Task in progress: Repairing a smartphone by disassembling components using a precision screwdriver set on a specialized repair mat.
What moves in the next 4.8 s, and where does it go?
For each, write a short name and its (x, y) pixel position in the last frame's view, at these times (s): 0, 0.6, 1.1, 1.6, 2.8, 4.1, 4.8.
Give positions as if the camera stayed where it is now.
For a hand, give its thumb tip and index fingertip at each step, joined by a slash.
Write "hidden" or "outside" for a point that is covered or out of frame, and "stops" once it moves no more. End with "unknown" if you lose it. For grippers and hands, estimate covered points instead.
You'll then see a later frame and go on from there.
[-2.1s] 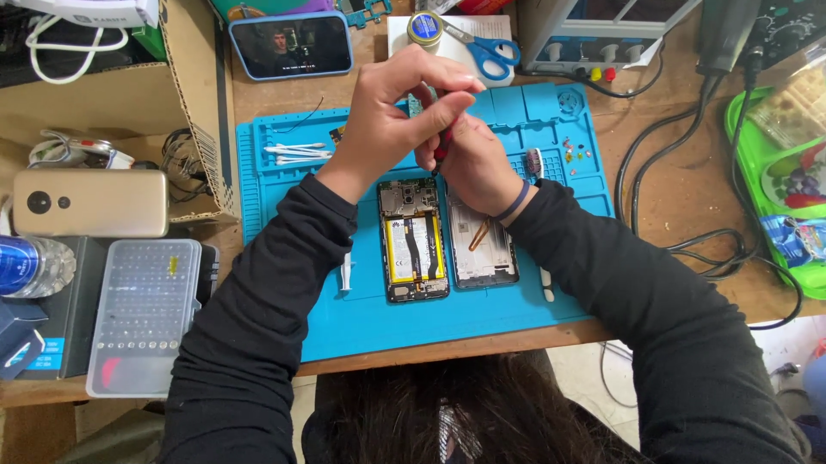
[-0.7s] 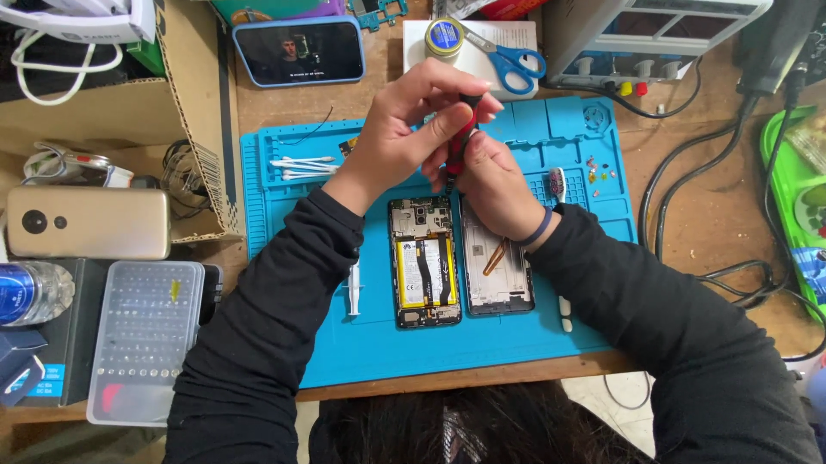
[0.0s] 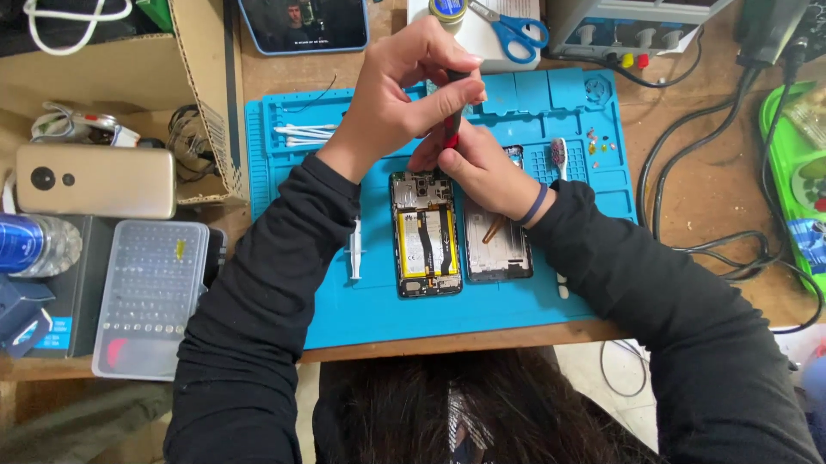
red and black precision screwdriver: (452, 124) (461, 104) (458, 109) (465, 104) (462, 119) (469, 119) (473, 127)
left hand: (479, 89)/(473, 69) (471, 126)/(481, 64) (474, 135)/(478, 68) (477, 106)/(492, 60) (488, 85)/(488, 78) (491, 86)/(492, 77) (500, 101)/(499, 91)
right hand: (443, 160)/(411, 144) (443, 138)/(429, 159) (449, 132)/(443, 163) (450, 135)/(477, 116) (469, 127)/(437, 124) (481, 119)/(446, 146) (470, 118)/(464, 148)

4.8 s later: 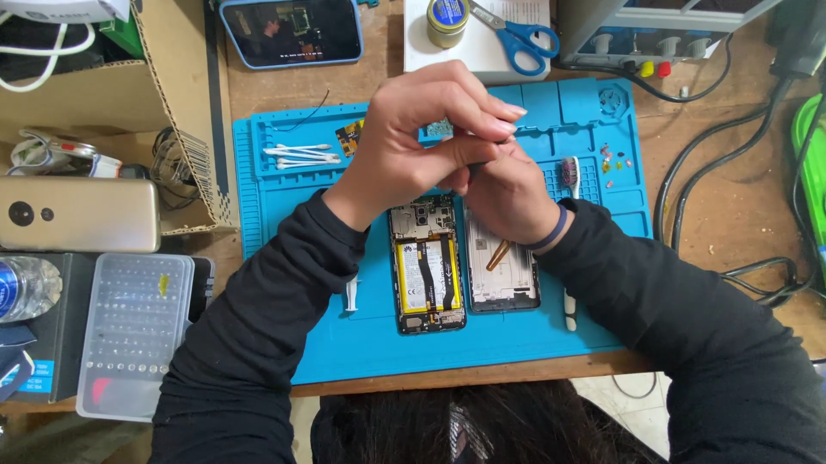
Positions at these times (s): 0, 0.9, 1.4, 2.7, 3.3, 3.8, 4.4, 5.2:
red and black precision screwdriver: (475, 165) (466, 157) (463, 152) (465, 158) (466, 160) (461, 164) (468, 159) (466, 148)
left hand: (505, 146)/(504, 136) (486, 130)/(488, 121) (482, 121)/(483, 114) (487, 130)/(485, 118) (494, 130)/(490, 121) (485, 132)/(481, 132) (489, 135)/(477, 142) (487, 116)/(489, 120)
right hand: (472, 148)/(465, 180) (486, 155)/(448, 130) (473, 151)/(459, 140) (477, 146)/(449, 169) (488, 145)/(444, 146) (478, 157)/(450, 176) (477, 151)/(457, 183) (476, 143)/(454, 169)

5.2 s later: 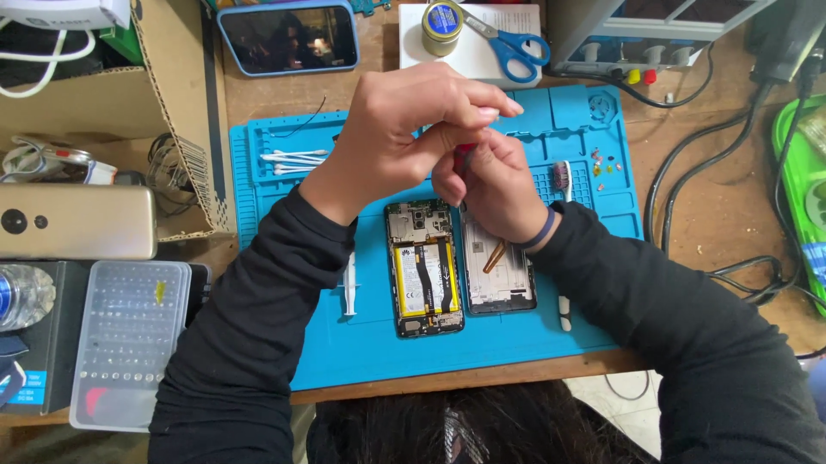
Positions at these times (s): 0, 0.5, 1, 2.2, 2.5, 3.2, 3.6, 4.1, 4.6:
red and black precision screwdriver: (465, 152) (464, 155) (466, 157) hidden hidden hidden (463, 168) (459, 172) (459, 164)
left hand: (485, 121)/(488, 125) (485, 117)/(486, 126) (492, 119)/(486, 127) (518, 157)/(500, 154) (504, 147)/(484, 144) (512, 149)/(487, 144) (494, 134)/(479, 134) (495, 133)/(472, 139) (490, 129)/(469, 133)
right hand: (474, 148)/(452, 173) (477, 148)/(447, 165) (489, 160)/(453, 169) (492, 153)/(486, 130) (480, 153)/(450, 133) (511, 134)/(519, 116) (469, 161)/(465, 177) (457, 164)/(453, 153) (464, 169)/(457, 179)

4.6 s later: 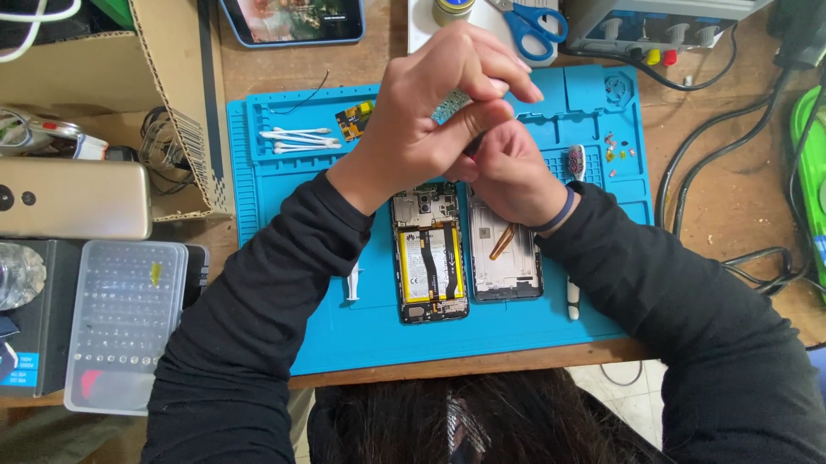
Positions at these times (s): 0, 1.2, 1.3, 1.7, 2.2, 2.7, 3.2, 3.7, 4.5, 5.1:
red and black precision screwdriver: (474, 144) (472, 138) (475, 129) (488, 125) (497, 127) (491, 120) (540, 109) outside (674, 272) outside
left hand: (513, 105)/(490, 109) (510, 92)/(490, 95) (503, 88)/(486, 95) (527, 112)/(511, 102) (529, 127)/(527, 98) (522, 124)/(521, 93) (493, 114)/(529, 66) outside (595, 421)/(646, 441) (595, 410)/(647, 430)
right hand: (477, 150)/(468, 161) (478, 138)/(456, 116) (479, 132)/(464, 136) (487, 132)/(474, 110) (473, 162)/(472, 159) (474, 144)/(474, 129) (524, 132)/(506, 106) outside (756, 311)/(711, 245) outside

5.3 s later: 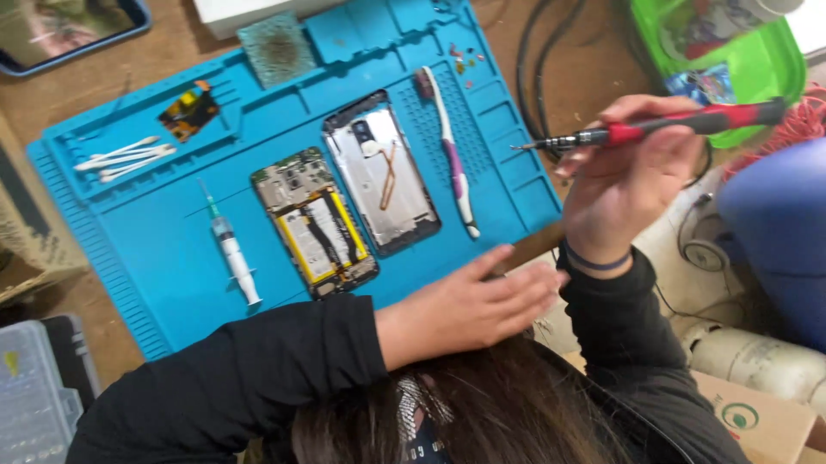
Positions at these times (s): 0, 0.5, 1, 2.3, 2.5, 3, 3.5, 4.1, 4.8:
red and black precision screwdriver: (652, 129) (640, 152) (623, 150) (618, 153) (619, 156) (629, 152) (637, 157) (297, 110) (330, 89)
left hand: (520, 313)/(558, 296) (547, 256)/(520, 141) (534, 226)/(527, 127) (515, 176)/(514, 112) (518, 171)/(521, 114) (492, 151)/(509, 112) (507, 155)/(537, 120) (289, 214)/(269, 142) (323, 249)/(292, 163)
right hand: (673, 131)/(652, 111) (650, 150)/(634, 140) (635, 149)/(619, 137) (655, 154)/(627, 138) (655, 155)/(628, 140) (662, 155)/(634, 138) (677, 163)/(646, 143) (290, 158)/(276, 131) (309, 144)/(323, 120)

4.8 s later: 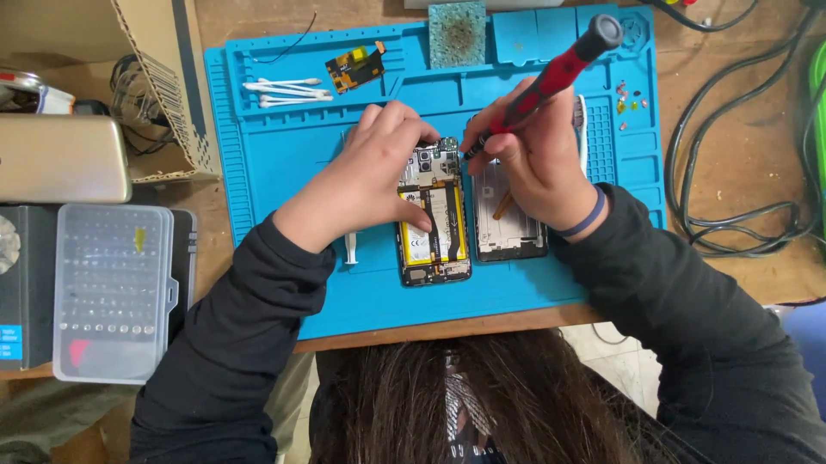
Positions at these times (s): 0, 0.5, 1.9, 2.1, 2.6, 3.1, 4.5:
red and black precision screwdriver: (539, 88) (525, 96) (554, 193) (592, 196) (553, 162) (527, 159) hidden
opened smartphone with yellow-edged battery: (432, 213) (432, 213) (437, 244) (438, 243) (437, 226) (436, 225) (446, 234)
left hand: (432, 231)/(436, 141) (427, 234)/(433, 145) (464, 357)/(489, 187) (455, 334)/(480, 193) (454, 319)/(463, 161) (460, 320)/(463, 160) (546, 193)/(570, 166)
right hand: (495, 133)/(513, 114) (483, 140)/(497, 111) (503, 219)/(511, 209) (531, 225)/(548, 202) (495, 186)/(484, 175) (481, 188)/(474, 173) (489, 185)/(481, 162)

